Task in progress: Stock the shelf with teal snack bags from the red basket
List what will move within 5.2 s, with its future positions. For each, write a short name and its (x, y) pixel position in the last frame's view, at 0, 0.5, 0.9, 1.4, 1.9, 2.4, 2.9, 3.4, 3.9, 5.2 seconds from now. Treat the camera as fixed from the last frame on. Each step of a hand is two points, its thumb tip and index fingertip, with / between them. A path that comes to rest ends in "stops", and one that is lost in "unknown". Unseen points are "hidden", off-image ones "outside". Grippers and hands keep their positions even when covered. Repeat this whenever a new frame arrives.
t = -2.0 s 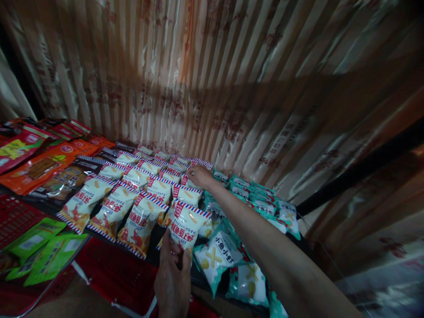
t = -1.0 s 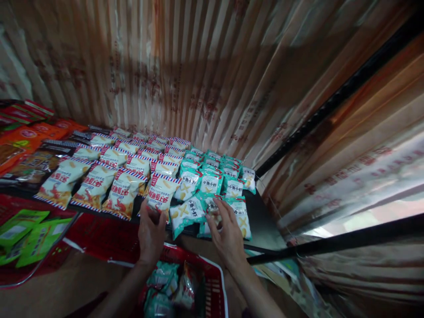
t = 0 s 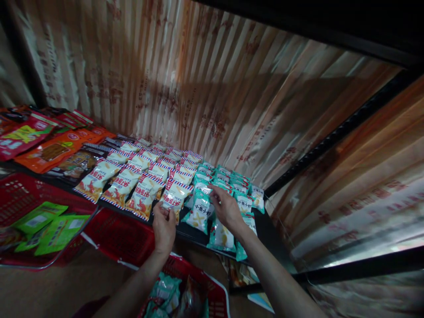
teal snack bag: (221, 235) (221, 235) (221, 235) (221, 235) (221, 235) (221, 235) (221, 235) (220, 227) (220, 225) (217, 213)
left hand: (171, 208)/(164, 202) (172, 212)/(163, 202) (171, 216)/(162, 205) (182, 231)/(185, 224) (178, 218)/(180, 206) (186, 222)/(187, 210) (193, 229)/(194, 213) (195, 229)/(194, 213) (196, 228)/(194, 213) (199, 227)/(200, 212)
right hand: (213, 198)/(206, 189) (207, 195)/(202, 189) (206, 196)/(202, 192) (205, 196)/(202, 195) (205, 195)/(202, 195) (206, 195)/(202, 195) (211, 201)/(208, 196) (223, 240)/(228, 225) (216, 236)/(230, 219) (210, 224)/(224, 212)

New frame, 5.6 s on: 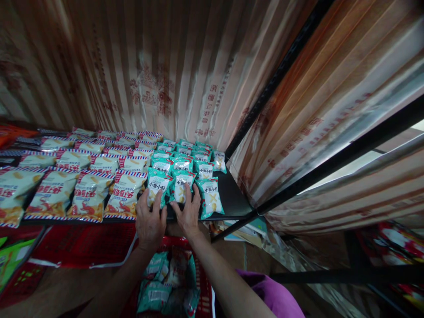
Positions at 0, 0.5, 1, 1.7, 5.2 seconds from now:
teal snack bag: (210, 197) (210, 197) (211, 195) (212, 188) (204, 194)
left hand: (163, 205)/(161, 191) (163, 207)/(161, 193) (202, 229)/(209, 214) (208, 218)/(211, 200) unknown
right hand: (174, 201)/(186, 184) (176, 206)/(189, 188) (211, 205)/(227, 192) (214, 200)/(226, 187) unknown

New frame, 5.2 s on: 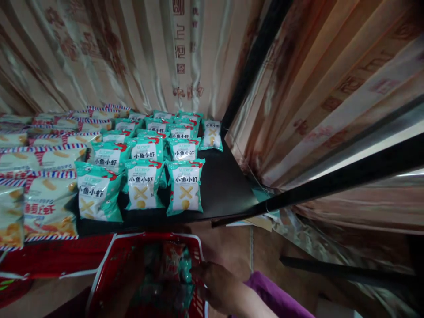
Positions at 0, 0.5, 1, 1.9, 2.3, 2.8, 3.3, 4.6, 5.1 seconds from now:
small bunch of teal snack bags: hidden hidden (139, 276) outside outside outside outside outside outside

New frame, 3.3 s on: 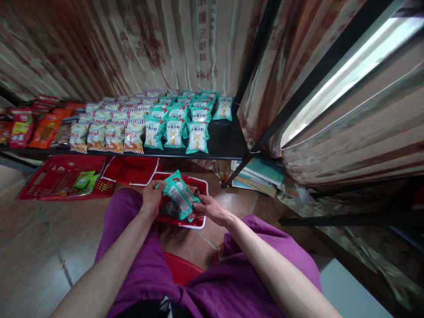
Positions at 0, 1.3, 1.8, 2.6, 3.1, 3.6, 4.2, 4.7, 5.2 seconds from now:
left hand: (167, 181)/(165, 182) (173, 181)/(173, 183) (169, 182)/(169, 186) (166, 183)/(165, 187) (168, 183)/(166, 184) (177, 183)/(179, 188) (175, 184)/(174, 184) (172, 185)/(171, 187) (175, 182)/(173, 188)
right hand: (191, 206)/(191, 204) (194, 203)/(197, 201) (186, 205)/(194, 209) (190, 196)/(193, 202) (194, 200)/(190, 190) (184, 212)/(186, 187) (190, 207)/(187, 197) (190, 209)/(184, 199) (190, 197)/(186, 197)

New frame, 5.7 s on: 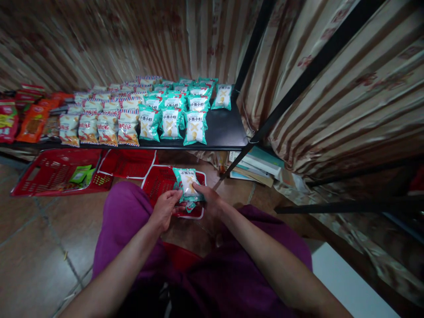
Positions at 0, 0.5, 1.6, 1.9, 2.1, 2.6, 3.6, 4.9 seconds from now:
small bunch of teal snack bags: (188, 185) (187, 188) (183, 184) (180, 187) (185, 194) (185, 198) (187, 190) (184, 196)
right hand: (192, 183)/(189, 190) (188, 188)/(189, 189) (186, 193)/(187, 182) (188, 188)/(185, 184) (192, 182)/(190, 184) (195, 181)/(200, 191) (189, 189)/(188, 185) (196, 181)/(193, 186)

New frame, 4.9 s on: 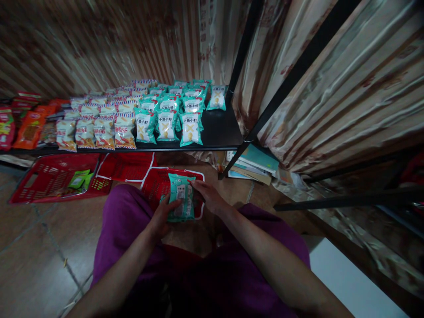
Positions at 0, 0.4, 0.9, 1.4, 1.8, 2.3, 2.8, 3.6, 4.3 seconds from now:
small bunch of teal snack bags: (181, 197) (183, 199) (184, 201) (185, 200) (175, 194) (174, 188) (178, 181) (210, 157) (225, 133)
left hand: (184, 200)/(182, 191) (187, 203)/(185, 194) (186, 205)/(185, 196) (185, 204)/(185, 195) (175, 197)/(176, 190) (172, 189)/(175, 185) (167, 183)/(163, 178) (207, 157)/(203, 151) (213, 151)/(213, 139)

